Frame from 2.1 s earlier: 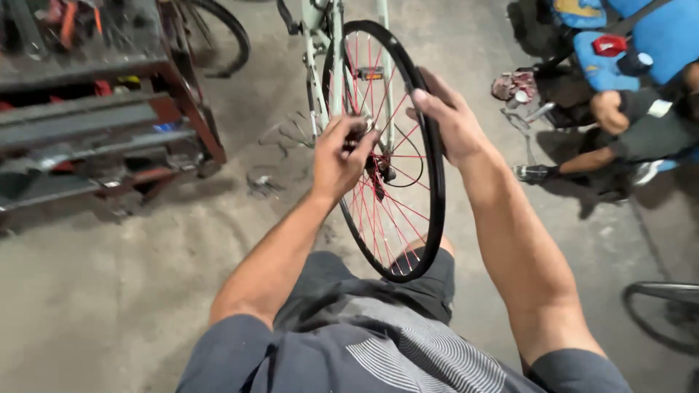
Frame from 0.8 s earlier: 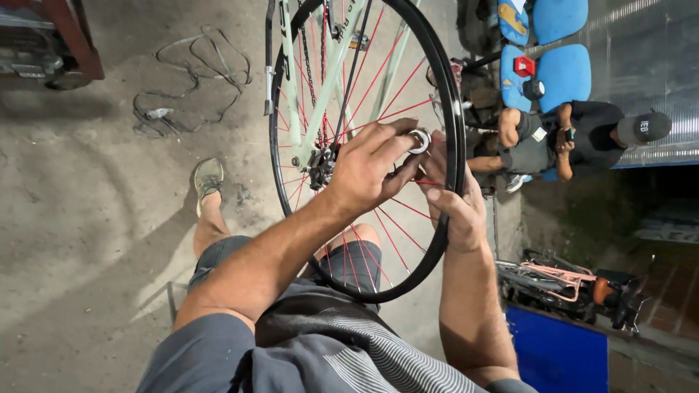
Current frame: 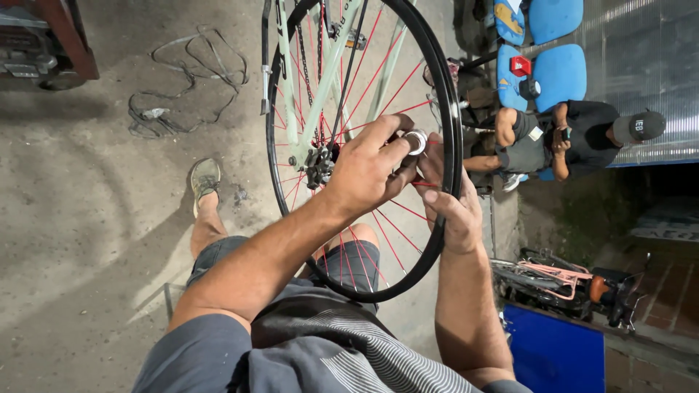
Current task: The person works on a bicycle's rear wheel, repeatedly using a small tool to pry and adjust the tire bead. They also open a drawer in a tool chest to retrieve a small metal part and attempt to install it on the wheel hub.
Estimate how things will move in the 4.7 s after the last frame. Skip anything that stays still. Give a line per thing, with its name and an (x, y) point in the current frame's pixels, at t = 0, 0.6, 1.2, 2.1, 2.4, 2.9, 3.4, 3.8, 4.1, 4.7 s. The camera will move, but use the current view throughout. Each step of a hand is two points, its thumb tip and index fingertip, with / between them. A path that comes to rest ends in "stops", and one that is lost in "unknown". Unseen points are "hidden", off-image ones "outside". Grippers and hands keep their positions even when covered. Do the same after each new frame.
round silver spoke wrench: (414, 143) (417, 144) (423, 151) (430, 148) (431, 148) (432, 149) (427, 156) (401, 157) (401, 183) (418, 196)
black bicycle wheel with red spokes: (363, 147) (360, 147) (360, 147) (361, 149) (364, 148) (368, 151) (372, 160) (378, 166) (392, 170) (397, 170)
left hand: (419, 159)/(409, 149) (421, 158)/(417, 140) (426, 162)/(422, 152) (429, 158)/(428, 140) (431, 163)/(429, 143) (422, 165)/(421, 157) (431, 174)/(427, 148) (413, 177)/(398, 144) (413, 205)/(401, 174) (427, 210)/(419, 187)
right hand: (428, 196)/(439, 141) (424, 194)/(436, 134) (427, 197)/(436, 165) (429, 198)/(442, 163) (426, 191)/(434, 158) (424, 190)/(436, 155) (421, 195)/(443, 151) (453, 195)/(430, 153) (416, 238)/(419, 177) (408, 231)/(412, 195)

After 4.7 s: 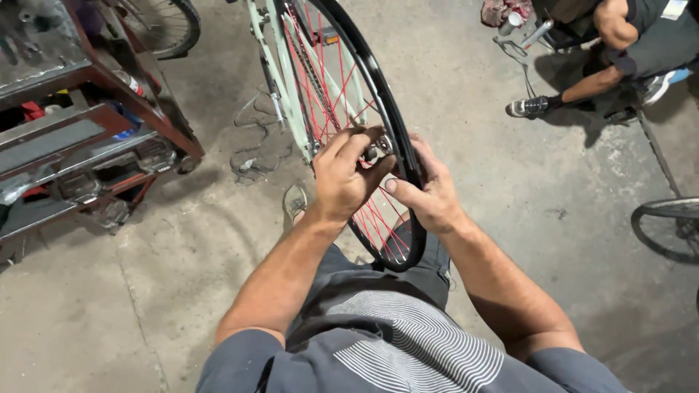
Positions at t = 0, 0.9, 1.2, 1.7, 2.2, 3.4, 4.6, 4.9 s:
round silver spoke wrench: (380, 147) (380, 152) (379, 149) (384, 155) (380, 153) (388, 195) (372, 124) (375, 117)
black bicycle wheel with red spokes: (355, 131) (352, 141) (351, 137) (346, 137) (331, 143) (356, 140) (325, 136) (326, 135)
left hand: (396, 157)/(378, 138) (390, 153)/(375, 156) (390, 155)/(381, 153) (396, 162)/(390, 161) (402, 165)/(393, 163) (388, 207)/(382, 192) (373, 119)/(376, 105) (372, 110)/(385, 105)
right hand: (386, 184)/(387, 149) (390, 187)/(415, 136) (388, 179)/(408, 125) (389, 188)/(397, 136) (391, 158)/(389, 133) (404, 182)/(387, 176) (383, 157)/(388, 112) (385, 159)/(390, 120)

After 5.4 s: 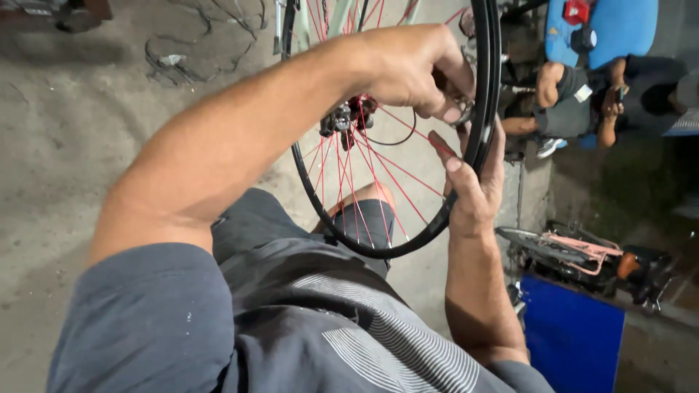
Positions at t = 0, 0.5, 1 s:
round silver spoke wrench: (463, 109) (458, 112) (444, 183)
black bicycle wheel with red spokes: (387, 100) (387, 104) (393, 118)
left hand: (448, 121)/(475, 109) (468, 119)/(450, 99) (445, 193)/(435, 183)
right hand: (453, 161)/(487, 111) (454, 156)/(488, 108) (457, 137)/(480, 86)

